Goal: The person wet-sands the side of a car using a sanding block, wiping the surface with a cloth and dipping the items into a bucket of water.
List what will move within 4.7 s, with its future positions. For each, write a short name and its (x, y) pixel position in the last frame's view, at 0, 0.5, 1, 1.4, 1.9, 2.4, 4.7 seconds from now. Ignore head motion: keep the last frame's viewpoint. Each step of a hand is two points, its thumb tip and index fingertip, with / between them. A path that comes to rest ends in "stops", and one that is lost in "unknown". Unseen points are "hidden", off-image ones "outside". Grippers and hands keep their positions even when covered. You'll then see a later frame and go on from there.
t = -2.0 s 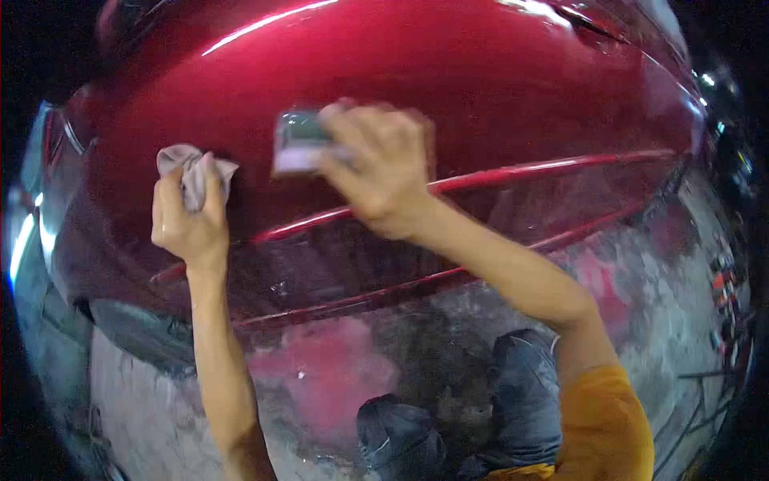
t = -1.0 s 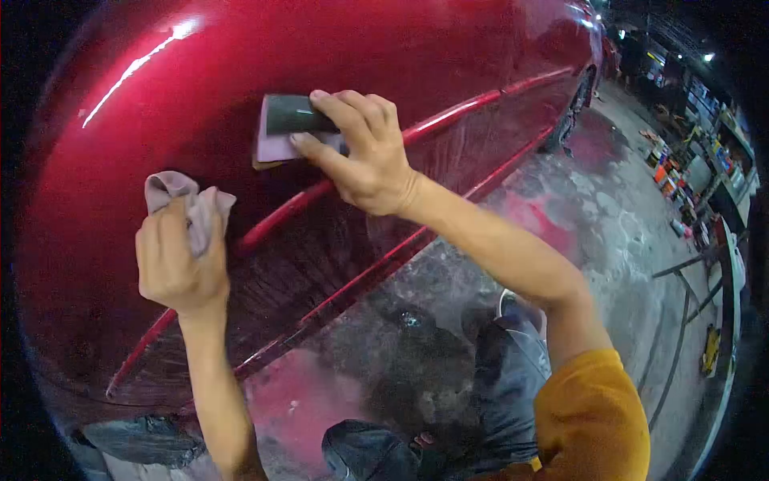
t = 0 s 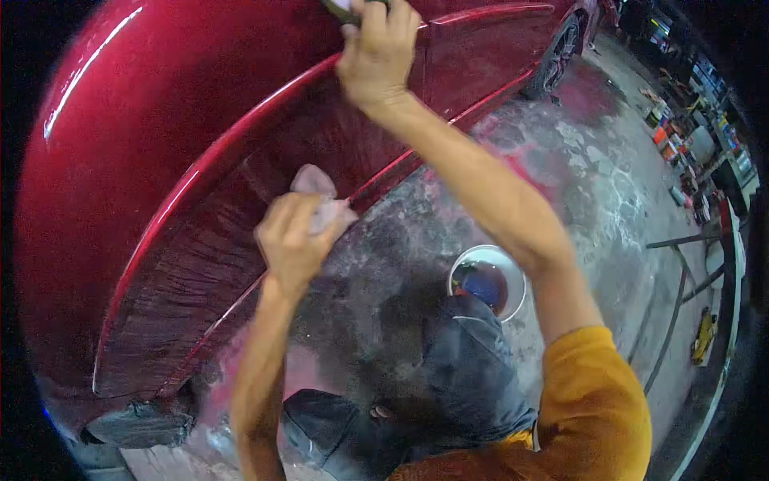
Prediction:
pale pink-gray cloth: (320, 200) (483, 262) hidden hidden hidden hidden hidden
sanding block with sandpaper: (348, 8) (510, 158) (507, 262) (516, 274) (534, 254) hidden (397, 170)
left hand: (338, 209)/(323, 200) (493, 263)/(484, 249) (484, 285)/(483, 283) (492, 286)/(488, 282) (491, 280)/(486, 280) (495, 251)/(489, 248) unknown
right hand: (339, 16)/(356, 7) (505, 163)/(503, 160) (506, 267)/(512, 264) (525, 268)/(525, 271) (550, 258)/(545, 255) (502, 223)/(496, 227) (427, 174)/(417, 191)

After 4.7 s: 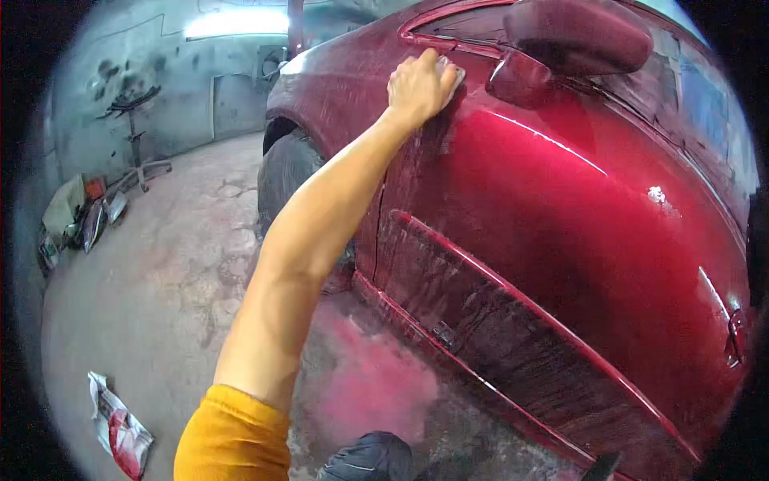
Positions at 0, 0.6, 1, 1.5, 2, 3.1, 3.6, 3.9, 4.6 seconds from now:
pale pink-gray cloth: (449, 75) (424, 115) (422, 132) (430, 200) (404, 192) (387, 180) (405, 160) (398, 155) (433, 91)
sanding block with sandpaper: (603, 467) (578, 416) (563, 379) (505, 157) (452, 167) (410, 127) (452, 80) (444, 98) (471, 167)
left hand: (456, 68)/(435, 63) (447, 121)/(428, 115) (446, 139)/(427, 128) (450, 212)/(438, 202) (406, 178)/(397, 176) (386, 166)/(380, 170) (401, 140)/(397, 147) (390, 136)/(388, 143) (444, 71)/(424, 70)
right hand: outside (594, 415)/(595, 404) (574, 376)/(569, 367) (507, 185)/(513, 161) (461, 196)/(465, 177) (411, 153)/(417, 132) (445, 104)/(453, 90) (436, 132)/(446, 114) (484, 200)/(483, 172)

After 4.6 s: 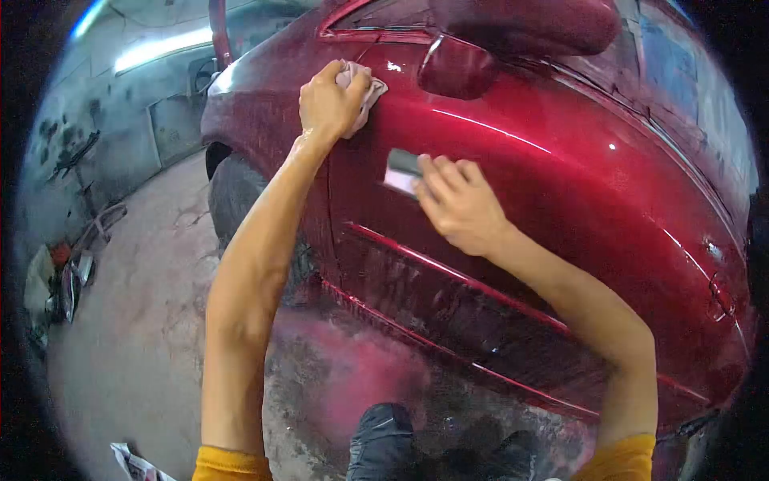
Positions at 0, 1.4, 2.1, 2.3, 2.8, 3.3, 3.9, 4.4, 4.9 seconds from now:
pale pink-gray cloth: (359, 94) (380, 61) (354, 80) (323, 77) (327, 102) (326, 137) (322, 219) (346, 161) (404, 48)
sanding block with sandpaper: (411, 174) (363, 101) (371, 105) (376, 62) (365, 81) (358, 134) (359, 110) (374, 75) (404, 176)
left hand: (367, 70)/(347, 71) (395, 44)/(373, 42) (354, 46)/(358, 54) (302, 59)/(304, 67) (308, 80)/(315, 79) (313, 120)/(311, 124) (311, 199)/(308, 202) (337, 135)/(329, 139) (412, 27)/(393, 34)
right hand: (431, 207)/(425, 177) (369, 132)/(373, 110) (380, 134)/(385, 112) (372, 92)/(380, 77) (365, 113)/(370, 97) (368, 166)/(369, 145) (367, 143)/(370, 115) (381, 105)/(387, 92) (416, 209)/(414, 179)

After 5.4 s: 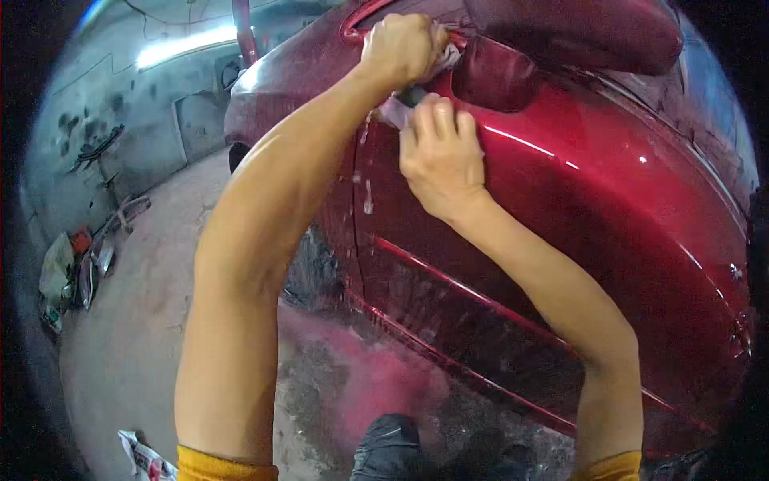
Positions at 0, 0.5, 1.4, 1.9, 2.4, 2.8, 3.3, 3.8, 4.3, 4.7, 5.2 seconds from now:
pale pink-gray cloth: (440, 55) (414, 74) (405, 122) (482, 154) (497, 129) (503, 138) (470, 157) (516, 134) (561, 206) (502, 195) (464, 207)
sanding block with sandpaper: (408, 108) (378, 141) (498, 174) (619, 183) (563, 266) (590, 283) (537, 286) (490, 288) (504, 290) (546, 246) (460, 278)
left hand: (442, 29)/(421, 34) (419, 46)/(400, 51) (415, 101)/(389, 105) (492, 130)/(467, 125) (497, 126)/(509, 100) (485, 137)/(525, 127) (462, 154)/(484, 134) (507, 134)/(529, 109) (572, 198)/(553, 184) (511, 194)/(491, 189) (472, 199)/(450, 197)
right hand: (412, 145)/(420, 121) (386, 175)/(391, 145) (494, 218)/(506, 189) (606, 220)/(625, 198) (548, 306)/(570, 282) (568, 320)/(590, 298) (524, 324)/(543, 301) (486, 327)/(497, 310) (509, 322)/(516, 301) (539, 281)/(552, 258) (469, 310)/(472, 288)

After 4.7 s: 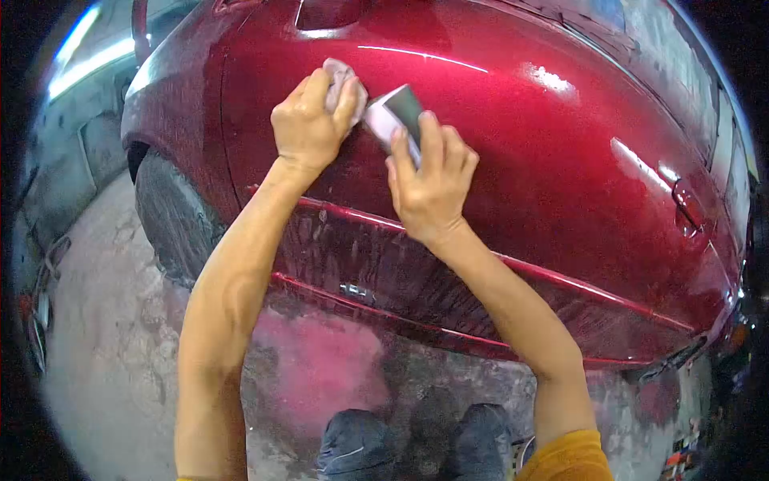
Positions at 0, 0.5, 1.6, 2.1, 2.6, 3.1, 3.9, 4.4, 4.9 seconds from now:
pale pink-gray cloth: (345, 89) (316, 111) (390, 120) (543, 107) (584, 137) (656, 170) (576, 109) (496, 98) (582, 139)
sanding block with sandpaper: (399, 123) (328, 181) (489, 191) (546, 219) (611, 271) (637, 283) (620, 232) (614, 245) (677, 250)
left hand: (353, 85)/(334, 86) (321, 102)/(302, 107) (409, 118)/(385, 102) (554, 110)/(553, 73) (595, 133)/(587, 116) (670, 160)/(658, 154) (588, 91)/(568, 89) (514, 86)/(492, 79) (593, 135)/(586, 120)
right hand: (403, 159)/(407, 131) (345, 213)/(342, 188) (489, 230)/(498, 204) (543, 243)/(554, 227) (596, 283)/(616, 270) (622, 290)/(641, 280) (599, 239)/(624, 228) (594, 257)/(616, 246) (665, 251)/(679, 248)

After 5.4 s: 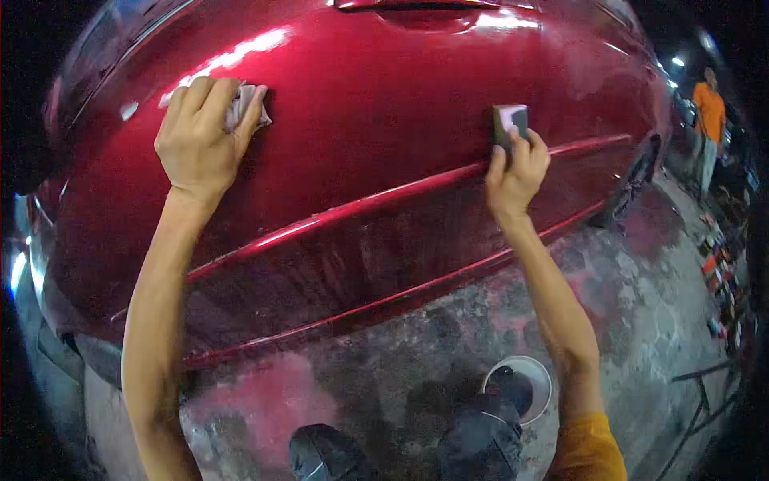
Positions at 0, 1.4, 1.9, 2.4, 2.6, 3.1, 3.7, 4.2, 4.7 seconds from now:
pale pink-gray cloth: (246, 107) (440, 85) (464, 67) (521, 63) (491, 91) (376, 143) (179, 243) (191, 257) (167, 286)
sanding block with sandpaper: (511, 130) (496, 108) (530, 81) (483, 132) (524, 140) (510, 157) (350, 205) (249, 241) (226, 248)
left hand: (259, 93)/(241, 86) (445, 82)/(440, 69) (473, 67)/(460, 54) (523, 56)/(510, 54) (493, 88)/(483, 78) (376, 136)/(358, 138) (232, 233)/(219, 242) (190, 252)/(181, 260) (166, 277)/(159, 286)
right hand: (497, 147)/(512, 128) (486, 137)/(501, 109) (511, 92)/(530, 75) (468, 156)/(485, 129) (511, 161)/(523, 137) (502, 178)/(509, 153) (364, 215)/(345, 207) (268, 250)/(244, 236) (245, 260)/(228, 255)

